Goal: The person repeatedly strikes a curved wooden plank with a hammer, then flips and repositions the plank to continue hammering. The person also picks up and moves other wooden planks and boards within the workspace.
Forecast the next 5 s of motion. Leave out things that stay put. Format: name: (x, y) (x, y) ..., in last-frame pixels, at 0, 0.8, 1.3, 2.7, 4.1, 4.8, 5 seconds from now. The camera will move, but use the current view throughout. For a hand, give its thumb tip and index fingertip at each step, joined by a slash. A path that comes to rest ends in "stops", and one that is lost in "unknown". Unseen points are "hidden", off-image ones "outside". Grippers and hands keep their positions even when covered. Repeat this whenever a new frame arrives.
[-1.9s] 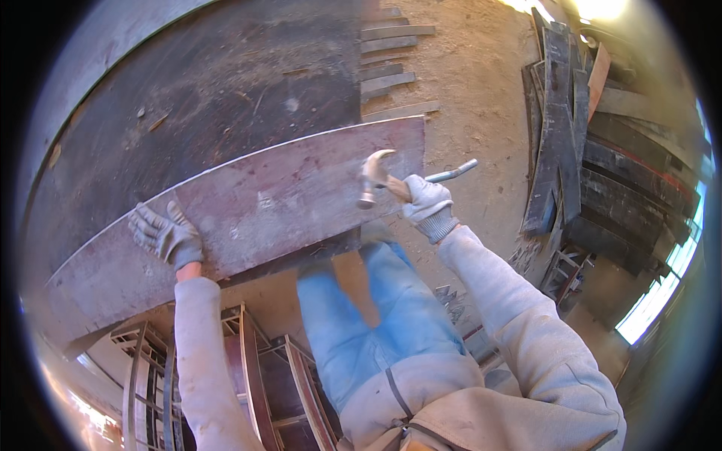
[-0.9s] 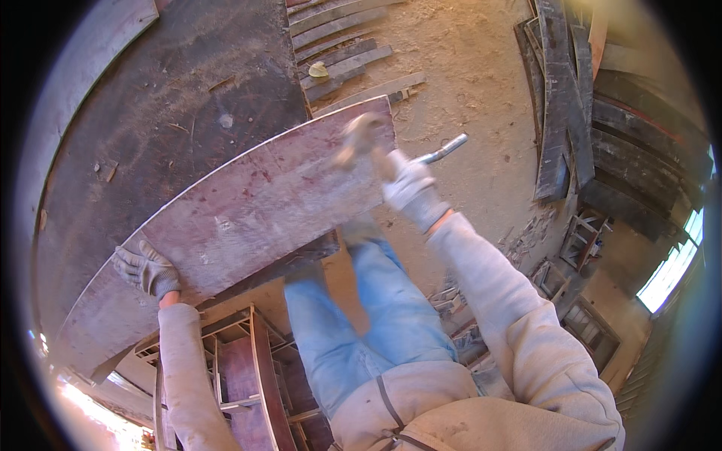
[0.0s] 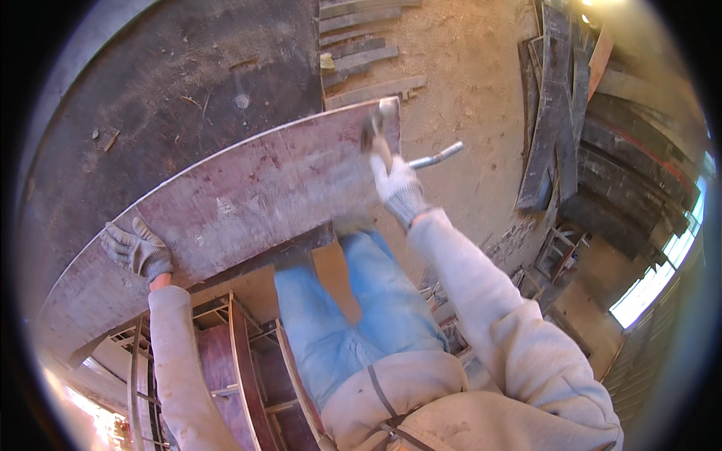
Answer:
claw hammer with wooden handle: (380, 141) (386, 114) (379, 128) (380, 150) (312, 79) (412, 107) (437, 120)
left hand: (138, 217)/(107, 221) (199, 133)/(159, 126) (191, 130)/(156, 125) (191, 132)/(159, 126) (199, 126)/(164, 121) (191, 129)/(159, 123) (193, 131)/(159, 124)
right hand: (375, 159)/(385, 171) (376, 142)/(381, 154) (368, 140)/(382, 151) (365, 166)/(380, 173) (299, 133)/(319, 124) (419, 120)/(427, 141) (432, 155)/(440, 162)

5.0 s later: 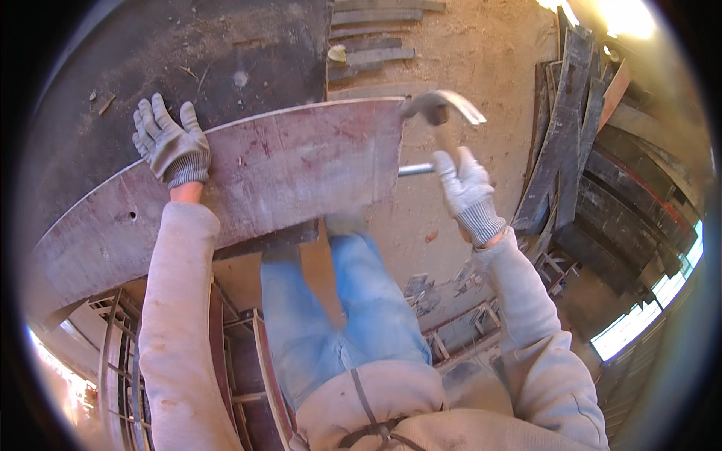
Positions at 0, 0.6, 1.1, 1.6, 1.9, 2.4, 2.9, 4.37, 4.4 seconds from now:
claw hammer with wooden handle: (443, 126) (406, 199) (422, 178) (382, 156) (388, 140) (432, 113) (542, 121) (422, 101) (426, 93)
curved reddish plywood plank: (221, 187) (221, 187) (221, 187) (221, 187) (221, 187) (179, 205) (256, 126) (241, 132) (241, 132)
left hand: (188, 104)/(156, 93) (186, 102)/(154, 92) (188, 105)/(155, 95) (186, 102)/(151, 94) (153, 167)/(116, 176) (139, 257)/(151, 257) (220, 187)/(211, 183) (191, 117)/(155, 102) (190, 117)/(155, 102)
right hand: (432, 161)/(441, 170) (379, 205)/(388, 191) (389, 193)/(382, 191) (370, 183)/(384, 183) (383, 165)/(388, 172) (404, 124)/(410, 131) (513, 123)/(509, 129) (438, 120)/(416, 133) (422, 112)/(408, 130)

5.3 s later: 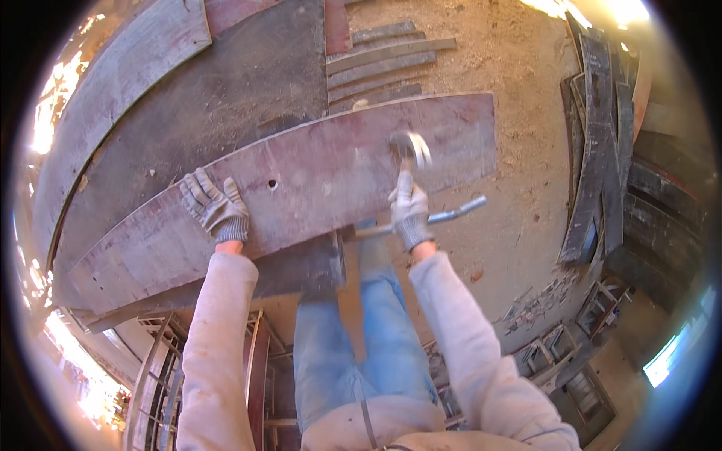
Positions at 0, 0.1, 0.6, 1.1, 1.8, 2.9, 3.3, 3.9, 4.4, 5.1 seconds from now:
claw hammer with wooden handle: (407, 163) (434, 172) (488, 141) (409, 170) (409, 241) (183, 302) (130, 305) (150, 358) (138, 326) (149, 303)
curved reddish plywood plank: (272, 196) (272, 196) (272, 196) (247, 204) (124, 266) stops
left hand: (231, 182)/(199, 169) (231, 184)/(199, 172) (230, 181)/(198, 168) (231, 179)/(201, 166) (249, 266)/(246, 258) (237, 330)/(235, 322) (188, 342)/(189, 338) (145, 307)/(156, 324) (91, 278)/(90, 279) (94, 275)/(92, 278)
right hand: (427, 178)/(409, 197) (425, 186)/(407, 204) (458, 164)/(442, 186) (412, 181)/(414, 194) (412, 249)/(414, 276) (195, 323)/(198, 307) (136, 320)/(147, 316) (126, 370)/(122, 360) (126, 292)/(132, 307) (134, 262)/(139, 268)

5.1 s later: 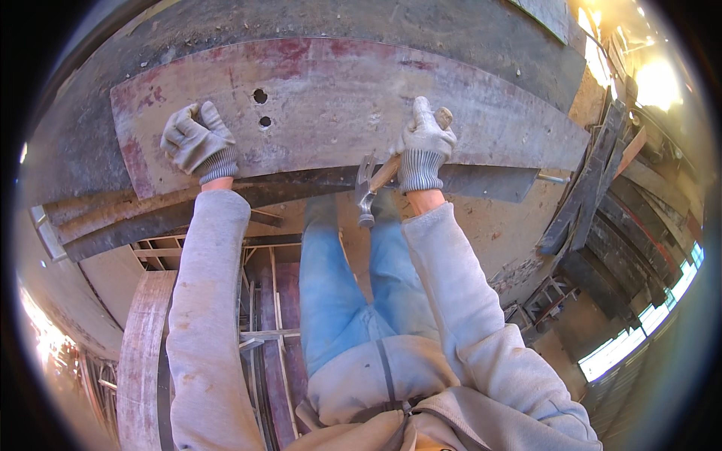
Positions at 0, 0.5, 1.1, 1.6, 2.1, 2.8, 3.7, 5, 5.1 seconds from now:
claw hammer with wooden handle: (384, 175) (385, 175) (423, 173) (429, 176) (440, 190) (575, 234) (544, 261) (601, 150) (619, 164)
curved reddish plywood plank: (389, 107) (389, 107) (389, 107) (389, 107) (389, 107) (389, 107) (389, 107) (485, 134) (512, 139)
left hand: (210, 103)/(195, 108) (207, 105)/(192, 109) (196, 110)/(184, 116) (203, 106)/(189, 110) (216, 99)/(197, 103) (205, 100)/(193, 103) (554, 247)/(545, 241) (534, 154)/(502, 161) (561, 160)/(521, 138)
right hand: (409, 111)/(410, 122) (361, 204)/(381, 209) (396, 246)/(408, 229) (417, 249)/(437, 245) (443, 245)/(465, 251) (579, 238)/(581, 260) (544, 271)/(546, 267) (600, 149)/(596, 146) (618, 161)/(615, 161)

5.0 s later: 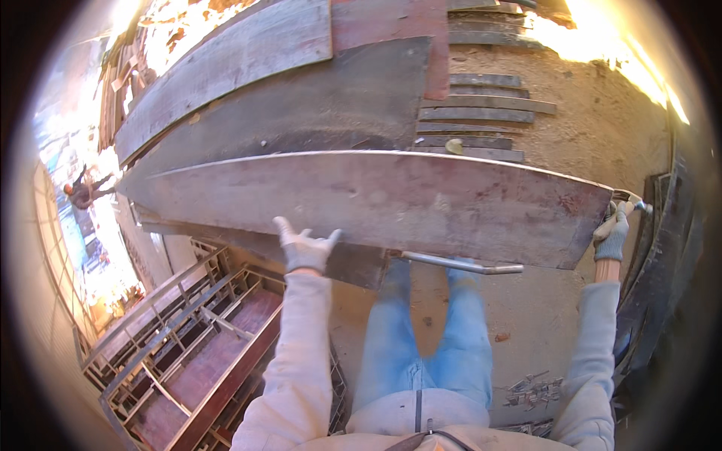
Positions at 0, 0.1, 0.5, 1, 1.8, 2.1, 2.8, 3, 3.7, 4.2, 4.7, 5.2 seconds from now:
claw hammer with wooden handle: (619, 205) (643, 227) (602, 227) (380, 323) (470, 227) (475, 213) (461, 210) (466, 211) (369, 230) (344, 250) (305, 292) (384, 246)
curved reddish plywood plank: (361, 203) (372, 206) (349, 188) (349, 182) (349, 182) (349, 182) (349, 182) (349, 182) (349, 182) (349, 182) (349, 182) (315, 193)
left hand: (272, 219)/(314, 231) (244, 223)/(277, 205) (228, 269)/(253, 242) (376, 283)/(390, 272) (316, 172)/(296, 151) (308, 166)/(291, 147) (312, 168)/(294, 148) (312, 168)/(294, 148) (317, 166)/(296, 146) (317, 170)/(298, 149) (320, 165)/(299, 145) (330, 158)/(311, 138)
right hand: (618, 203)/(608, 201) (643, 221)/(633, 221) (574, 247)/(568, 248) (377, 354)/(371, 357) (522, 196)/(504, 202) (517, 164)/(501, 179) (513, 182)/(492, 197) (535, 186)/(509, 207) (445, 198)/(424, 209) (360, 257)/(343, 280) (354, 299)/(349, 309) (418, 264)/(416, 257)

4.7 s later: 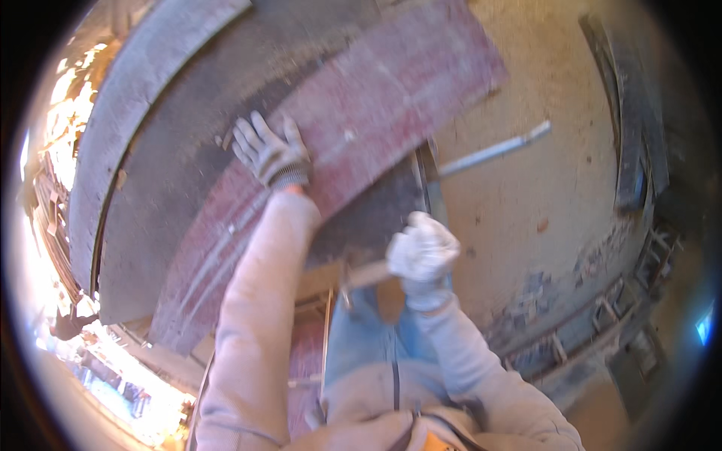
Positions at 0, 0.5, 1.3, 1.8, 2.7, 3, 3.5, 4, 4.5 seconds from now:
claw hammer with wooden handle: (367, 274) (431, 152) (441, 156) (428, 74) (380, 98) (410, 48) (377, 69) (412, 9) (380, 65)
curved reddish plywood plank: (316, 147) (292, 183) (311, 172) (305, 159) (315, 161) (316, 162) (316, 160) (315, 156) (292, 167)
left hand: (290, 122)/(253, 114) (297, 107)/(262, 100) (220, 303)/(237, 290) (228, 293)/(232, 283) (237, 294)/(244, 283) (234, 298)/(241, 288) (246, 296)/(251, 289) (235, 295)/(243, 287) (240, 285)/(246, 277)
right hand: (433, 239)/(436, 257) (490, 139)/(479, 136) (446, 185)/(450, 191) (378, 99)/(387, 79) (395, 92)/(423, 107) (402, 44)/(410, 59) (386, 83)/(412, 123) (392, 55)/(416, 86) (395, 89)/(419, 111)

